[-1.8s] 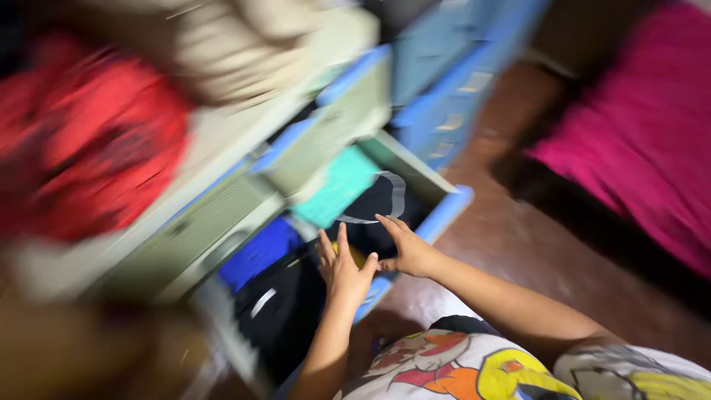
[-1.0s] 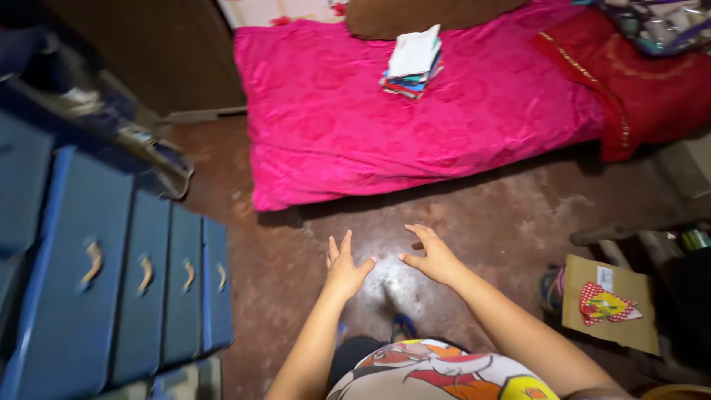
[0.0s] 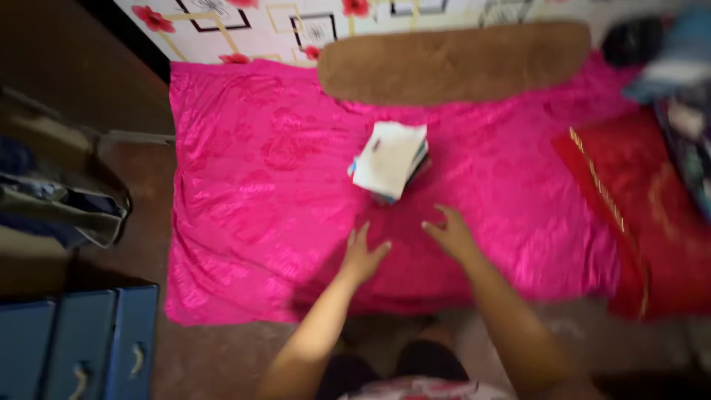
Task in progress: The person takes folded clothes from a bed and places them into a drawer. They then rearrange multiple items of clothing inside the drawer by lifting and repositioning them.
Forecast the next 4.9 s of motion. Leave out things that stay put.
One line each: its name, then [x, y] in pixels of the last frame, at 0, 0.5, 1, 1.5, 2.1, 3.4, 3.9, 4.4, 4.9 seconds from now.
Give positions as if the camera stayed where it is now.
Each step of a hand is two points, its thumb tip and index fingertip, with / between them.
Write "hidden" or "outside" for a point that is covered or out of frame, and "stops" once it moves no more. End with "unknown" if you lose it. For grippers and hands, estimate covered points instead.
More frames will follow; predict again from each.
folded clothes stack with white shirt on top: [389, 158] [391, 149] [392, 161] [385, 187] [297, 368] outside outside outside outside
left hand: [390, 245]/[365, 222] [388, 164]/[372, 172] [393, 169]/[379, 176] [338, 211]/[364, 197] outside outside outside outside outside
right hand: [425, 221]/[437, 202] [419, 133]/[425, 136] [408, 139]/[408, 143] [417, 167]/[405, 171] [297, 336]/[294, 348] outside outside outside outside

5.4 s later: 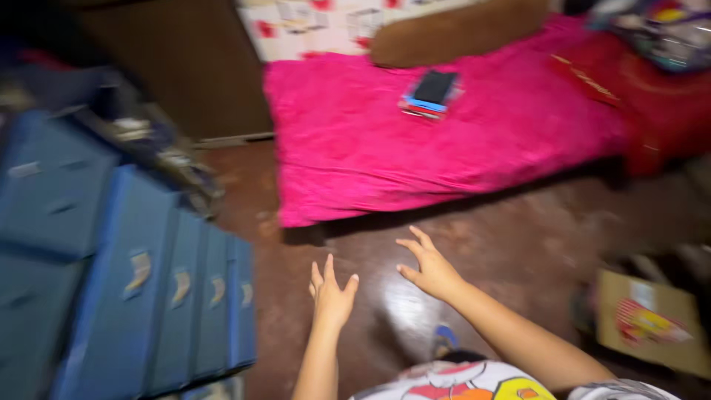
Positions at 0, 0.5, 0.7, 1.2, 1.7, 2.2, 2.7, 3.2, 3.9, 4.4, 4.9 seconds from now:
folded clothes stack with dark gray shirt on top: [431, 93] [431, 93] [431, 93] [431, 93] [461, 92] [465, 78] [450, 90] [437, 205] [309, 324] outside outside
left hand: [357, 279]/[328, 255] [443, 199]/[419, 179] [457, 168]/[434, 155] [479, 104]/[458, 104] [468, 92]/[454, 106] [457, 91]/[456, 107] [454, 147]/[454, 154] [473, 209]/[442, 231] [328, 340]/[294, 380] outside outside
right hand: [399, 270]/[399, 241] [492, 186]/[494, 166] [503, 154]/[506, 135] [505, 93]/[507, 85] [483, 69]/[484, 75] [479, 55]/[483, 49] [467, 69]/[465, 62] [446, 158]/[428, 169] [310, 296]/[281, 293] outside/[120, 382] outside

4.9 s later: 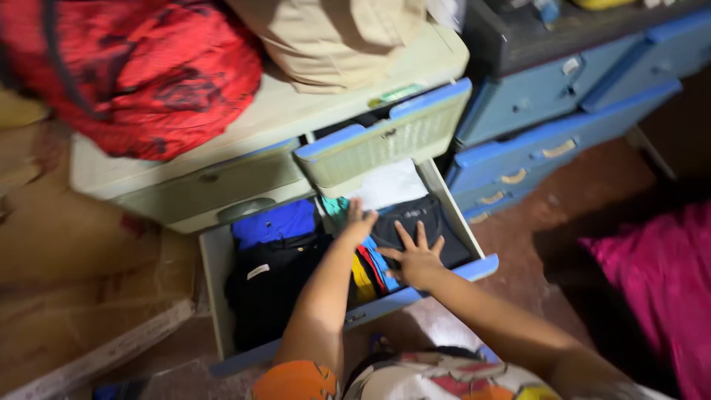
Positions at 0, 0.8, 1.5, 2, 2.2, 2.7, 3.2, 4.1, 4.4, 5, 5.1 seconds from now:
folded clothes stack with dark gray shirt on top: [413, 236] [410, 219] stops
folded light gray shirt: outside outside outside outside outside outside outside outside outside [490, 380] [465, 363]
left hand: [378, 211]/[360, 197] [487, 300]/[480, 257] outside outside outside outside outside outside outside outside outside
right hand: [385, 282]/[375, 253] [488, 312]/[508, 284] outside outside outside outside outside outside outside outside/[542, 388] [538, 396]/[511, 359]

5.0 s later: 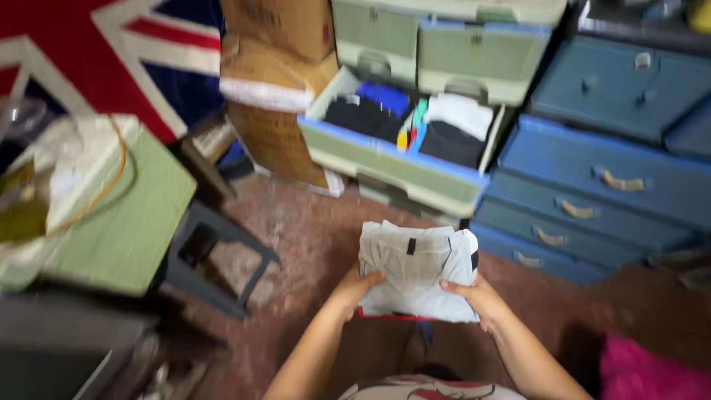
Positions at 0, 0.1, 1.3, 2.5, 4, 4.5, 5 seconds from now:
folded light gray shirt: [417, 271] [405, 238] [316, 78] [318, 57] [320, 16] stops
folded red shirt with white logo: [394, 317] [386, 296] [318, 124] [256, 80] [395, 114] [385, 119] [376, 122]
left hand: [383, 274]/[382, 257] [372, 245]/[371, 231] [301, 96]/[320, 112] [239, 82]/[249, 77] [374, 123]/[381, 120] [361, 128]/[370, 130] [365, 120]/[371, 113]
right hand: [442, 284]/[442, 270] [430, 252]/[434, 236] [313, 117]/[320, 92] [330, 93]/[327, 86] [417, 112]/[427, 110] [412, 115]/[415, 110] [382, 129]/[379, 116]

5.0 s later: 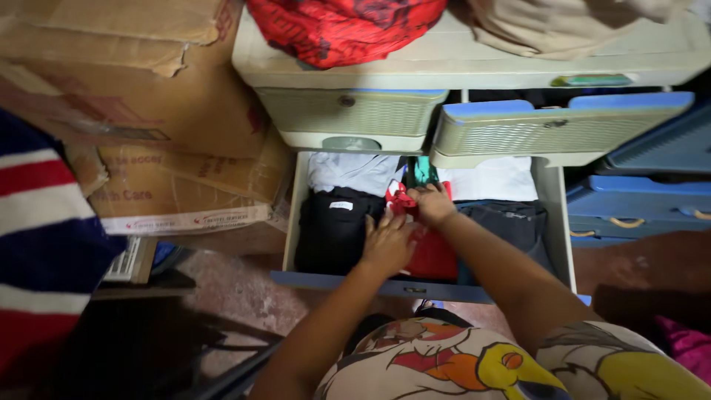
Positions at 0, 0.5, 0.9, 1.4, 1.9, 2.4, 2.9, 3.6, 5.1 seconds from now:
folded clothes stack with white shirt on top: [489, 180] [489, 180] [489, 180] [489, 180] [489, 180] [489, 180] [496, 174] [468, 179] [499, 188]
folded red shirt with white logo: [425, 236] [414, 237] [414, 236] [410, 230] [432, 221] [443, 226] [437, 216] [437, 216] [414, 234]
left hand: [416, 248]/[418, 228] [382, 242]/[376, 197] [374, 234]/[367, 195] [353, 220]/[354, 203] [394, 244]/[400, 232] [432, 256]/[432, 237] [451, 152]/[437, 143] [446, 143]/[434, 132] [398, 220]/[384, 199]
right hand: [420, 217]/[412, 197] [404, 221]/[402, 200] [402, 217]/[404, 196] [418, 203]/[418, 185] [441, 181]/[447, 169] [441, 209]/[445, 181] [470, 168]/[490, 155] [456, 156]/[474, 137] [428, 228]/[436, 207]

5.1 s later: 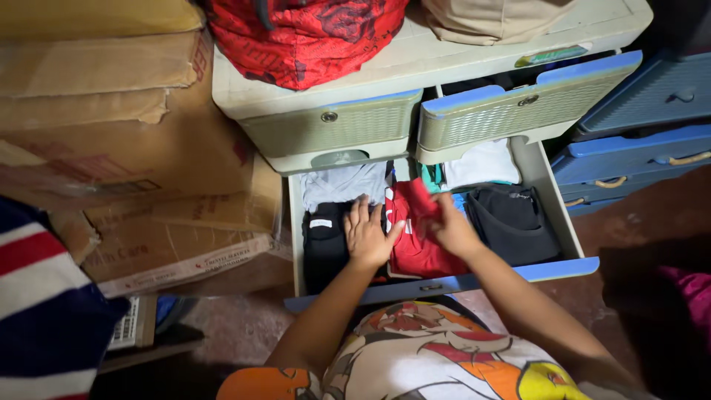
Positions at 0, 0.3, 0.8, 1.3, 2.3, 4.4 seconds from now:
folded red shirt with white logo: [422, 233] [430, 227] [438, 224] [428, 191] [439, 188] [382, 382]
large black garment: hidden hidden hidden hidden outside [537, 18]
left hand: [402, 222]/[380, 204] [408, 220]/[411, 221] [410, 207]/[413, 202] [419, 194]/[411, 165] [428, 211]/[425, 184] [324, 295]/[372, 295]
right hand: [433, 223]/[436, 199] [445, 208]/[451, 191] [448, 220]/[449, 190] [438, 192]/[439, 165] [453, 211]/[461, 177] unknown

